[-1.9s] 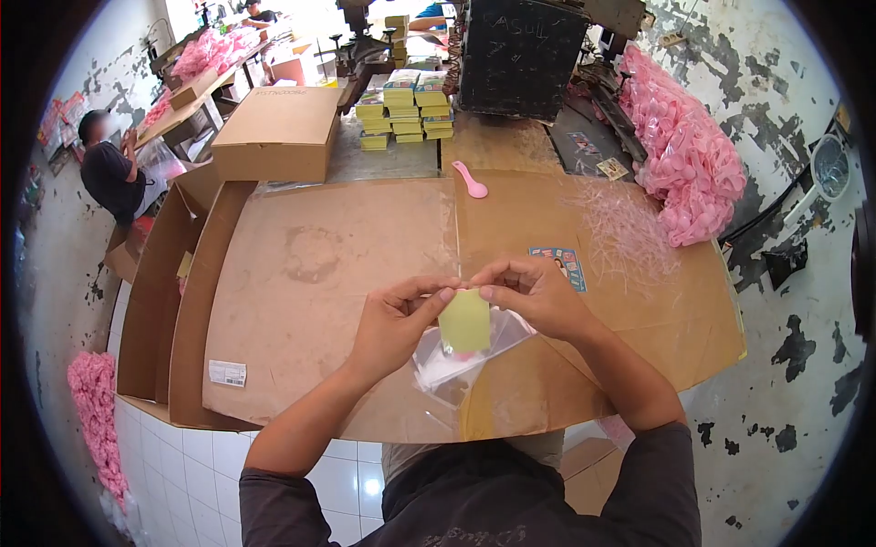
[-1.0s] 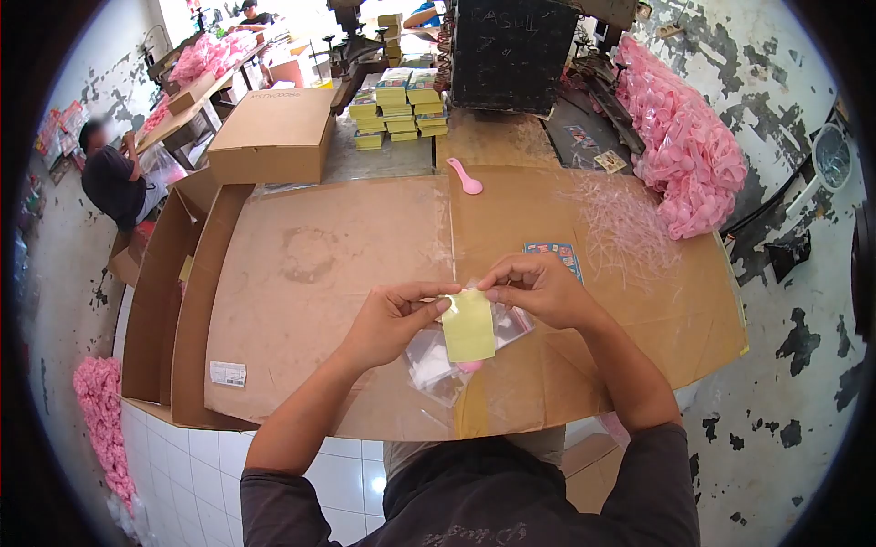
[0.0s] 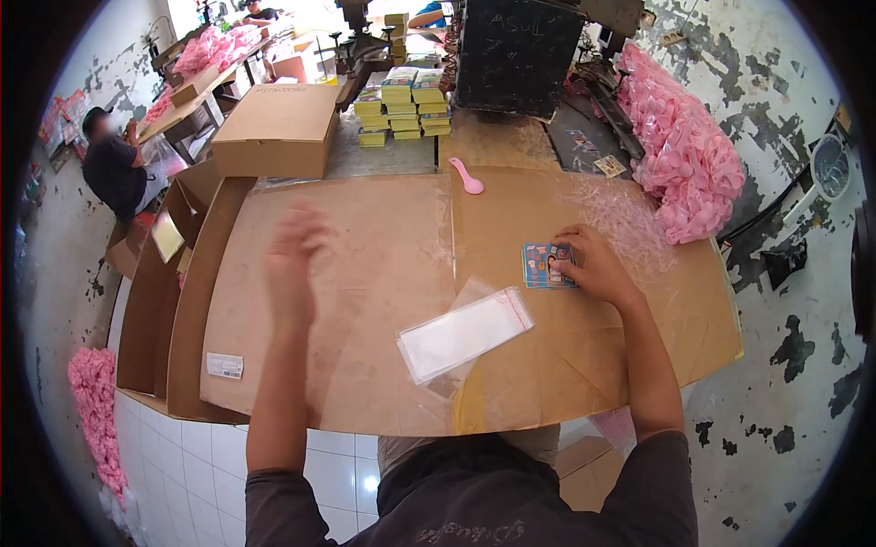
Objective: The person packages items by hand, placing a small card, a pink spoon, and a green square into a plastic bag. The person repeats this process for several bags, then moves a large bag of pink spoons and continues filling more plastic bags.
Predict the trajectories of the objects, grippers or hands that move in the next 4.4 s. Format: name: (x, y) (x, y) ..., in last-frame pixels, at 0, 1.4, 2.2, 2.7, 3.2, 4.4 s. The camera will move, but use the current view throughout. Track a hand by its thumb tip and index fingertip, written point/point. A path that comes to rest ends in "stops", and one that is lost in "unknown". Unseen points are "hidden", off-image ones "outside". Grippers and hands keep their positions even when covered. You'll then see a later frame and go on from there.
blue picture card with green back: (549, 265) (515, 271) (500, 279) (458, 290) (428, 302) (431, 337)
small clear plastic bag: hidden (467, 295) (452, 302) (454, 300) (433, 300) (437, 334)
pink plastic spoon: (467, 178) (467, 178) (467, 178) (467, 178) (458, 167) (433, 344)
left hand: (298, 221)/(309, 204) (455, 296)/(452, 270) (455, 303)/(447, 272) (453, 298)/(450, 268) (433, 280)/(437, 268) (441, 290)/(456, 277)
right hand: (559, 263)/(562, 245) (525, 274)/(525, 244) (515, 274)/(521, 243) (472, 276)/(473, 264) (460, 180)/(459, 169) (466, 258)/(448, 255)

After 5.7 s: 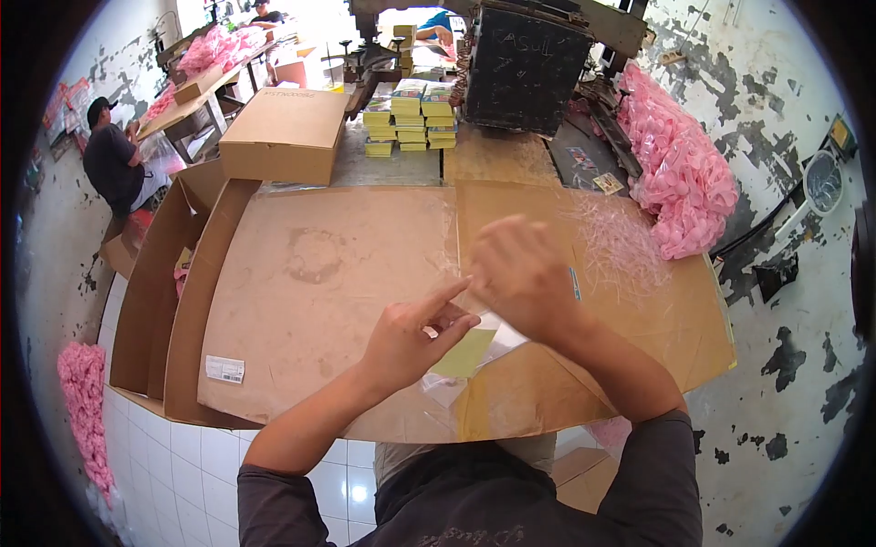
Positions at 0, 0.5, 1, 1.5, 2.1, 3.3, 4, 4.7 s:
blue picture card with green back: (464, 351) (468, 331) (473, 333) (484, 332) (484, 336) (156, 305) hidden hidden
small clear plastic bag: (460, 351) (464, 331) (473, 332) (484, 331) (484, 336) (156, 305) hidden hidden
pink plastic spoon: hidden hidden hidden hidden (486, 371) (152, 311) hidden hidden
left hand: (467, 323)/(463, 284) (452, 298)/(449, 268) (458, 302)/(454, 272) (458, 304)/(464, 291) (455, 306)/(465, 297) (211, 306)/(213, 284) (315, 370)/(307, 351) (310, 362)/(305, 345)
right hand: (484, 274)/(483, 256) (655, 245)/(651, 226) (483, 315)/(471, 289) (502, 296)/(491, 290) (504, 304)/(495, 296) (556, 399)/(559, 376) (600, 376)/(604, 355) (718, 158)/(740, 187)

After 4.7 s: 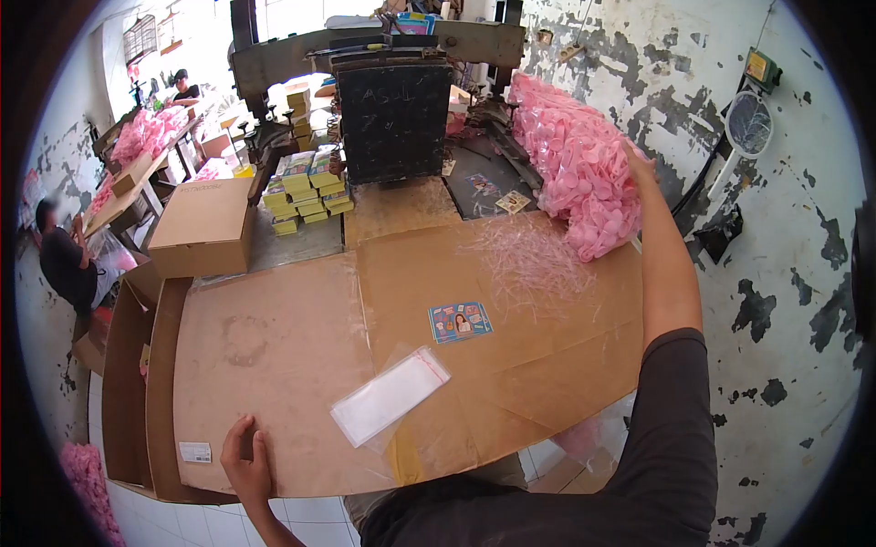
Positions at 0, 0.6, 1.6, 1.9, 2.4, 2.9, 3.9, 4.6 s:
large bag of pink spoons: (591, 168) (588, 161) (589, 166) (588, 168) (582, 163) (606, 167) (618, 194) (601, 230)
left hand: (256, 436)/(249, 422) (254, 431)/(250, 419) (524, 242)/(522, 225) (539, 260)/(535, 223) (578, 248)/(558, 223) (561, 246)/(558, 231) (529, 190)/(547, 211) (603, 235)/(582, 200)
right hand: (621, 142)/(654, 163) (630, 118)/(636, 130) (640, 107)/(643, 136) (644, 104)/(645, 135) (647, 98)/(648, 130) (668, 108)/(669, 139) (682, 122)/(686, 152) (593, 130)/(613, 131)

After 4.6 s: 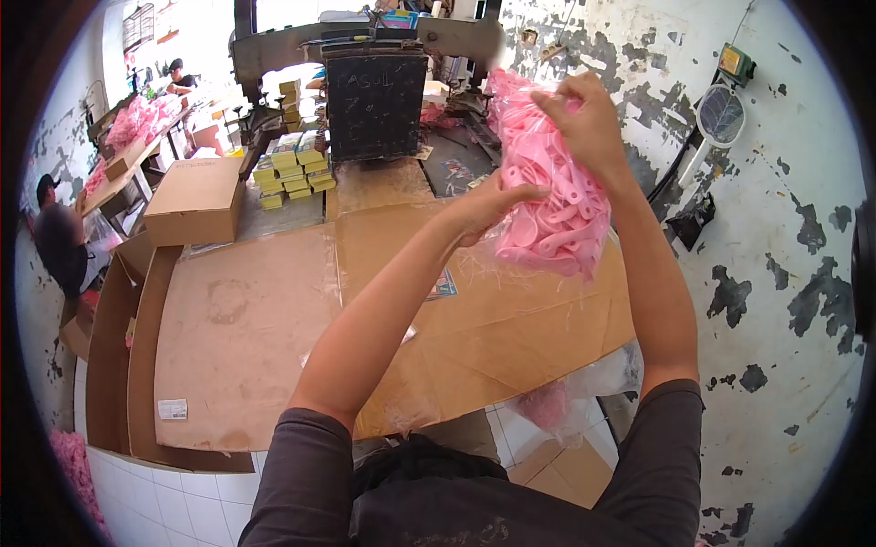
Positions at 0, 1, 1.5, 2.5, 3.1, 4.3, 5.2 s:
large bag of pink spoons: (553, 191) (491, 159) (435, 126) (259, 233) (236, 322) (219, 296) (223, 297)
left hand: (546, 186)/(534, 164) (437, 149)/(469, 145) (367, 137)/(405, 125) (211, 240)/(222, 216) (191, 328)/(200, 279) (278, 302)/(276, 281) (283, 304)/(277, 287)
right hand: (535, 98)/(557, 101) (502, 242)/(499, 230) (374, 329)/(377, 308) (501, 348)/(502, 348) (648, 313)/(654, 295) (299, 289)/(300, 281) (303, 288)/(296, 277)

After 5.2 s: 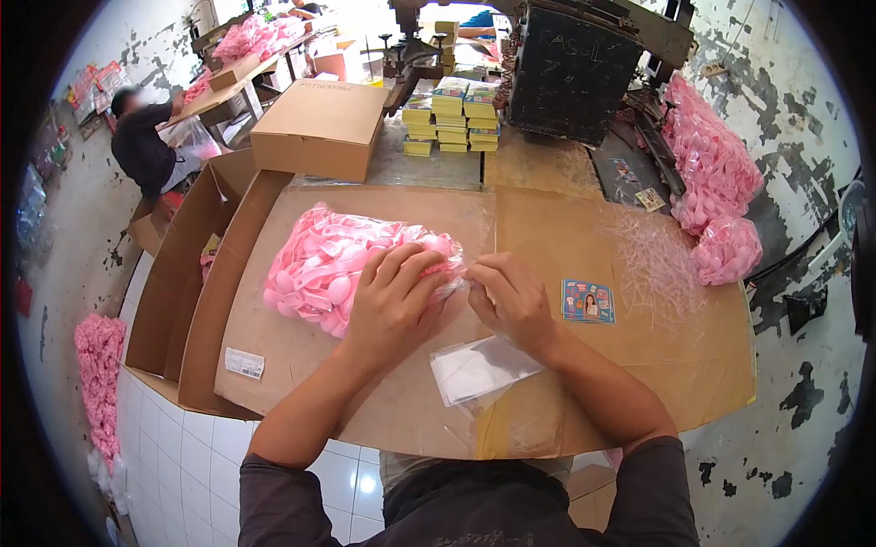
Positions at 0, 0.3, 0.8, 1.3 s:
right hand: (471, 283)/(470, 271) (468, 285)/(471, 275) (476, 267)/(480, 252) (454, 288)/(462, 262)

